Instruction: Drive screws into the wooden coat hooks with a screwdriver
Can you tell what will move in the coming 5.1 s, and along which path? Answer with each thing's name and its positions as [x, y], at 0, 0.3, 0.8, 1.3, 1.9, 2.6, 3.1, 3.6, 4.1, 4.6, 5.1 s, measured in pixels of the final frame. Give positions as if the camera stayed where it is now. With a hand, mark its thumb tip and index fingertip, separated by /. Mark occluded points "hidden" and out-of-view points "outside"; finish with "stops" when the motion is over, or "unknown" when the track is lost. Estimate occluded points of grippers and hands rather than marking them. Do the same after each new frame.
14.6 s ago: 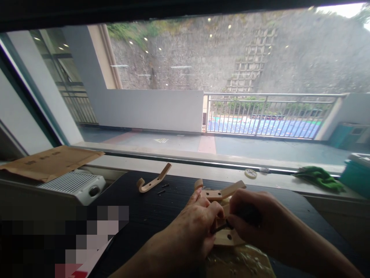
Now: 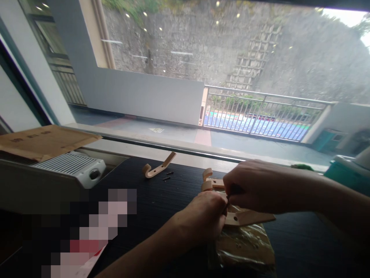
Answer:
right hand: [233, 197]/[242, 205] [238, 197]/[237, 204] [234, 195]/[241, 202] [234, 195]/[243, 202] [238, 195]/[243, 202] [245, 196]/[241, 202] [239, 196]/[241, 204] [241, 196]/[244, 203] [226, 189]/[240, 196] [235, 192]/[247, 202] [231, 190]/[244, 199]

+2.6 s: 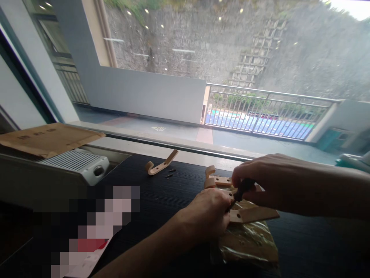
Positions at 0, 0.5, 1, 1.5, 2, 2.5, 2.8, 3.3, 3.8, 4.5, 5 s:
black-handled screwdriver: [241, 191] [240, 192] [241, 191] [236, 185] [240, 188] [240, 185] [237, 187] [239, 189] [239, 190] [239, 191] [242, 196]
left hand: [230, 213]/[233, 219] [230, 212]/[231, 218] [229, 212]/[233, 217] [228, 211]/[229, 216] [228, 212]/[231, 218] [228, 212]/[228, 218] [229, 211]/[230, 217] [228, 215]/[228, 220] [226, 218]/[225, 220] [225, 217]/[226, 220] [227, 217]/[231, 218]
right hand: [249, 193]/[245, 199] [243, 193]/[244, 201] [244, 193]/[247, 200] [229, 186]/[243, 193] [238, 189]/[251, 200] [234, 187]/[247, 196] [239, 194]/[239, 199] [234, 193]/[240, 199] unknown

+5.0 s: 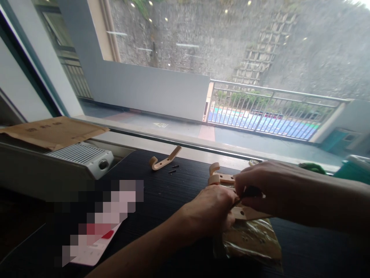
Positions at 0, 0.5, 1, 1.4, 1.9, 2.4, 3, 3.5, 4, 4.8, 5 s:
black-handled screwdriver: [248, 193] [248, 192] [248, 191] [246, 193] [249, 192] [247, 191] [246, 190] [250, 184] [251, 184] [253, 189] [252, 189]

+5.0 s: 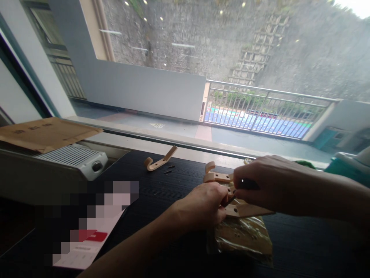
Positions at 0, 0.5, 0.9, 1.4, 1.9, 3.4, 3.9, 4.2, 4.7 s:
black-handled screwdriver: [244, 186] [244, 186] [242, 187] [238, 189] [234, 186] [238, 184] [237, 182] [234, 182] [234, 187]
left hand: [223, 210]/[225, 212] [224, 210]/[226, 213] [224, 209]/[227, 211] [224, 210]/[230, 211] [223, 208]/[228, 211] [226, 205]/[230, 208] stops
right hand: [240, 189]/[252, 199] [239, 189]/[252, 199] [240, 190]/[251, 199] [238, 193]/[244, 202] [237, 188]/[238, 196] [242, 188]/[239, 196] [237, 188]/[235, 193] [229, 185]/[242, 195] [241, 190]/[241, 199]

